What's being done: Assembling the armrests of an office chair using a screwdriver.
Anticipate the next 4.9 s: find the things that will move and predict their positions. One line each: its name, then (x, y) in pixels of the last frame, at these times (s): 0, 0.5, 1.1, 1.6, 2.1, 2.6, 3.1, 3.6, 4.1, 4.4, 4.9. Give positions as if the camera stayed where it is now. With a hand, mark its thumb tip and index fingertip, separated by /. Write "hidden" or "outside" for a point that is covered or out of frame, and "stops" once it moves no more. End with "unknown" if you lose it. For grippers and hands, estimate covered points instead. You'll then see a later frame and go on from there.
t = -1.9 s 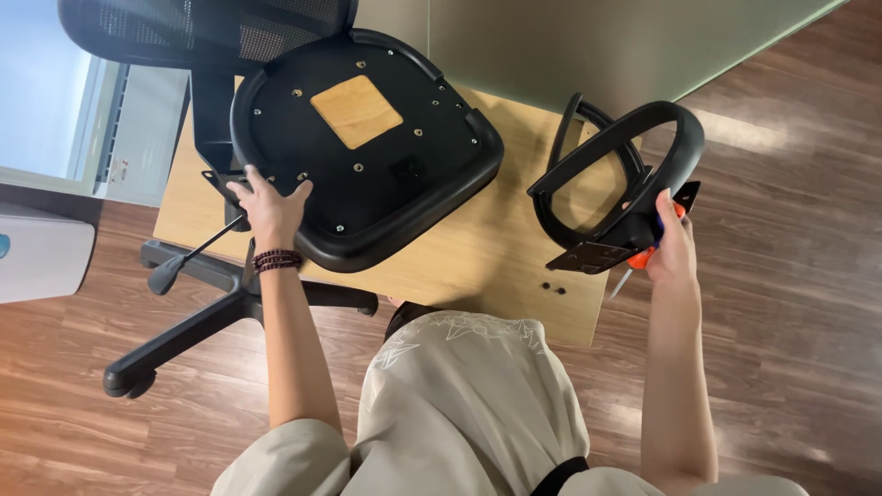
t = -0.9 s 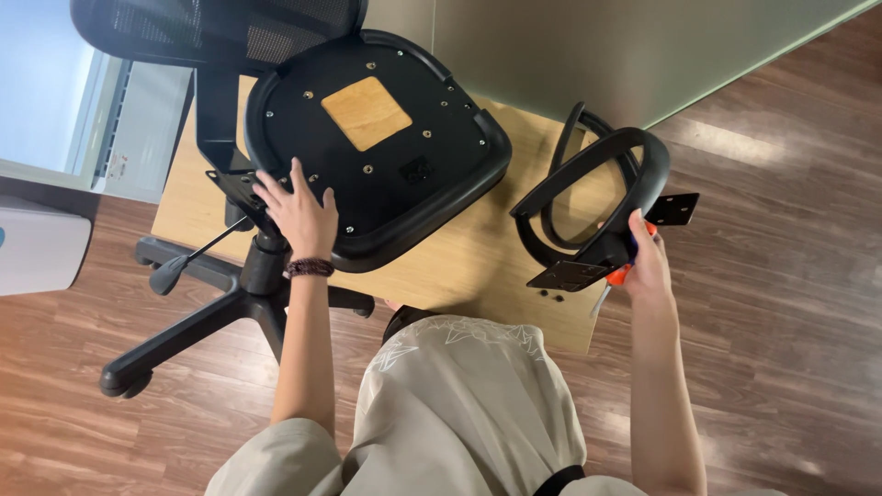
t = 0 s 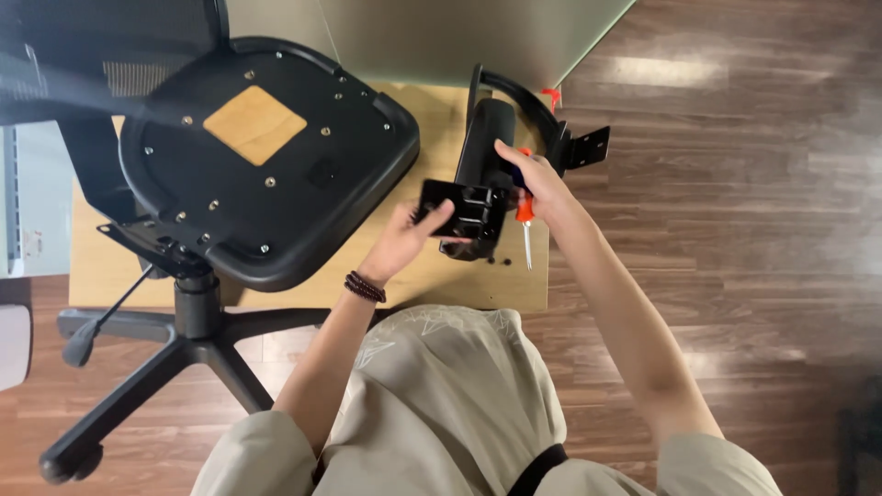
black loop armrest with metal bracket: (475, 190) (448, 201) (466, 202) (515, 196) (485, 185) (476, 183) (439, 199) (426, 216) stops
orange and blue screwdriver: (525, 204) (489, 208) (558, 218) (589, 226) (559, 205) (577, 194) (602, 191) (475, 172) (464, 181) (459, 182) (457, 185)
left hand: (448, 210)/(456, 220) (441, 211)/(443, 199) (516, 286)/(511, 215) (512, 252)/(534, 213) (491, 280)/(509, 202) (497, 255)/(494, 230) (438, 203)/(467, 221) (428, 214)/(456, 234) (429, 221)/(453, 238) stops
right hand: (499, 144)/(509, 165) (466, 152)/(472, 171) (529, 180)/(517, 183) (577, 196)/(571, 193) (549, 175)/(545, 173) (560, 178)/(572, 142) (623, 162)/(641, 160) (462, 162)/(492, 138) (447, 175)/(473, 151) (440, 182)/(467, 155) (442, 193)/(456, 159)

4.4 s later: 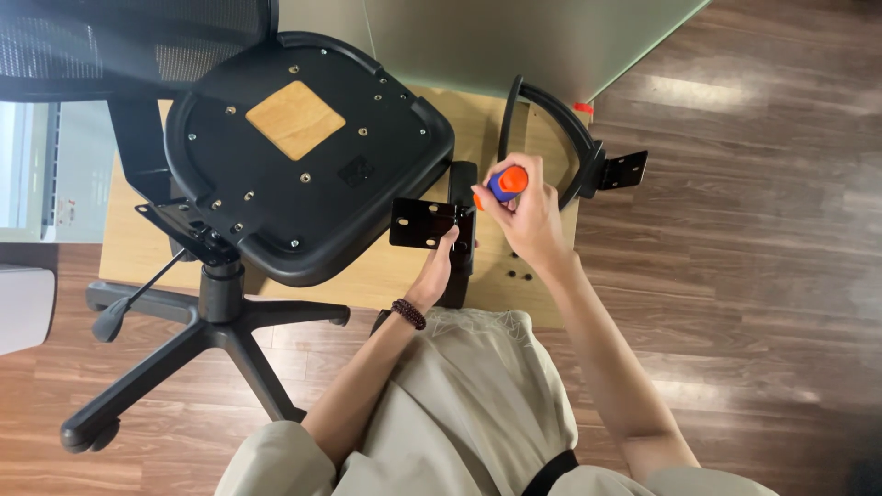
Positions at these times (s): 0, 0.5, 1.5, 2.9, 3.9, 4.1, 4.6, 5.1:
orange and blue screwdriver: (496, 190) (493, 194) (509, 172) (495, 191) (500, 201) (506, 198) stops
left hand: (453, 225)/(476, 244) (459, 227)/(476, 242) (459, 231)/(465, 231) (461, 228)/(468, 239) (467, 233)/(470, 228) (467, 232)/(471, 241) (473, 235)/(472, 231) (463, 233)/(467, 230)
right hand: (476, 189)/(507, 164) (477, 199)/(494, 167) (497, 159)/(523, 140) (475, 192)/(513, 179) (474, 180)/(486, 197) (488, 169)/(501, 197) (482, 186)/(497, 208) (484, 192)/(512, 205)

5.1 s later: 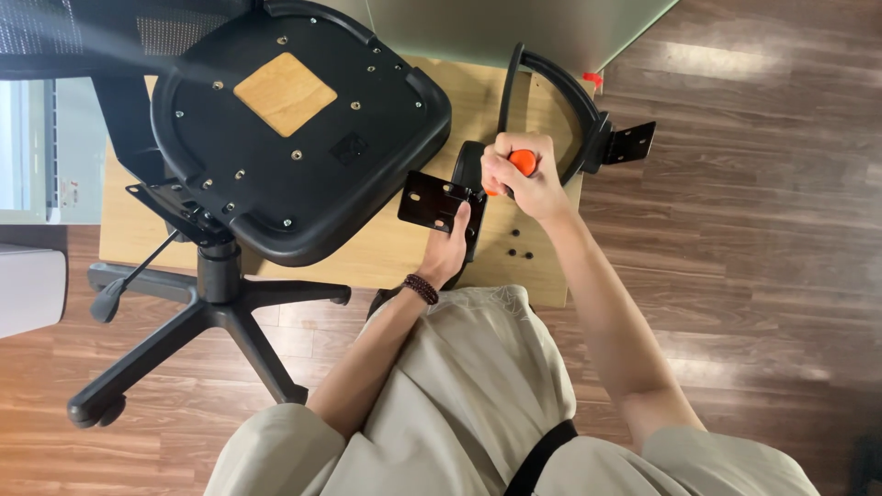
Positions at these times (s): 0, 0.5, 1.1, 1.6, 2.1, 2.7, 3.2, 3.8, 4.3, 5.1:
orange and blue screwdriver: (511, 169) (490, 174) (484, 174) (492, 165) (481, 159) (492, 163) (485, 173) (483, 170) (481, 172) (471, 168)
right hand: (486, 159)/(516, 174) (461, 176)/(490, 144) (479, 187)/(479, 167) (472, 153)/(503, 145) (467, 168)/(483, 134) (467, 174)/(487, 151) (485, 193)/(466, 161) (486, 182)/(482, 154) (487, 186)/(461, 164) (465, 190)/(458, 151)

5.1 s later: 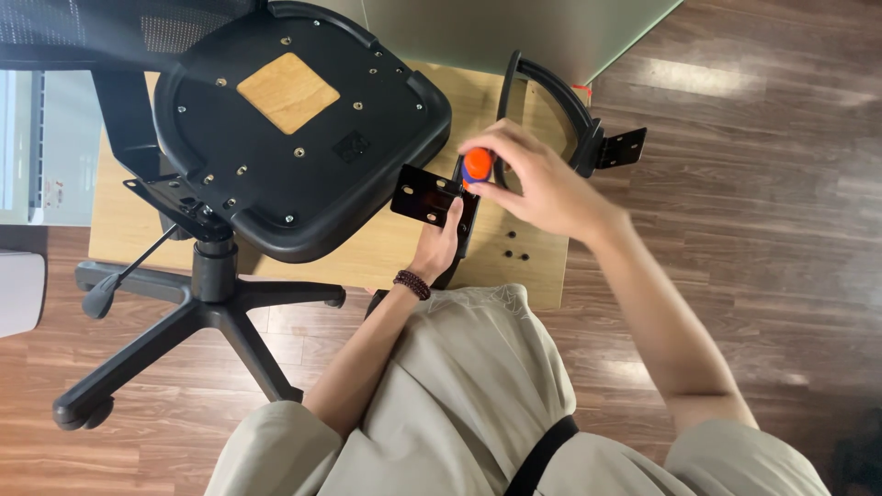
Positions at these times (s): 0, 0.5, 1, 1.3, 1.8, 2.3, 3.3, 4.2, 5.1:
orange and blue screwdriver: (475, 169) (497, 173) (484, 165) (481, 176) (494, 170) (487, 171) stops
right hand: (470, 191)/(463, 154) (502, 190)/(495, 147) (499, 175)/(480, 148) (484, 180)/(471, 162) (497, 146)/(516, 137) (467, 184)/(480, 167) (485, 168)/(476, 140) (481, 182)/(491, 146) (482, 164)/(492, 137)

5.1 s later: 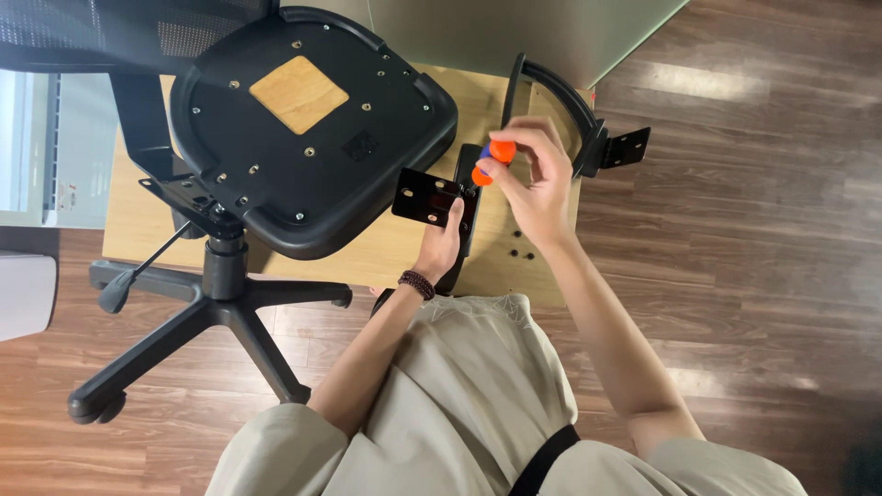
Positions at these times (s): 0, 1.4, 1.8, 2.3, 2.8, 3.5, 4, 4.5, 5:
orange and blue screwdriver: (491, 163) (491, 160) (493, 162) (481, 156) (516, 151) (524, 196) (546, 231) (555, 280) (558, 280)
right hand: (484, 163)/(494, 136) (497, 156)/(496, 129) (484, 159)/(495, 137) (476, 164)/(496, 109) (494, 145)/(502, 133) (469, 206)/(477, 192) (531, 239)/(531, 228) (539, 278)/(543, 269) (540, 275)/(550, 274)

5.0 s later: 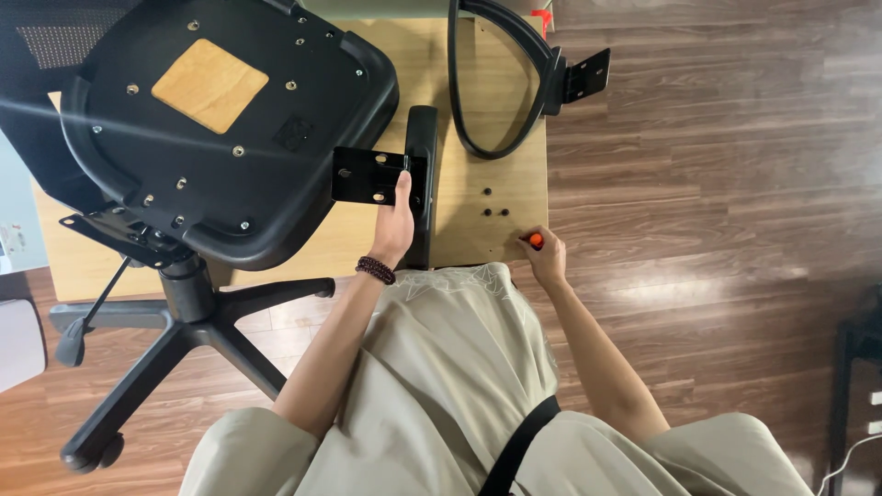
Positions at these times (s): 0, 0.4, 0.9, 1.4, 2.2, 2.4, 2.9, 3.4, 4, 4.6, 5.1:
orange and blue screwdriver: (536, 241) (536, 235) (526, 209) (529, 214) (514, 195) (506, 161) (439, 172) (405, 180) (399, 193) (402, 199) (413, 201)
left hand: (403, 174)/(413, 181) (403, 171)/(412, 185) (400, 172)/(410, 194) (402, 174)/(412, 182) (403, 173)/(410, 177) (401, 172)/(410, 175) (401, 169)/(418, 177) (400, 171)/(417, 183) (398, 176)/(414, 180) (396, 181)/(414, 188) (408, 191)/(420, 184)
right hand: (517, 239)/(527, 237) (514, 234)/(528, 223) (493, 201)/(496, 195) (497, 209)/(508, 200) (487, 194)/(497, 181) (486, 150)/(499, 130) (423, 158)/(440, 138) (389, 172)/(408, 145) (379, 206)/(403, 179) (389, 220)/(409, 183) (374, 201)/(390, 202)

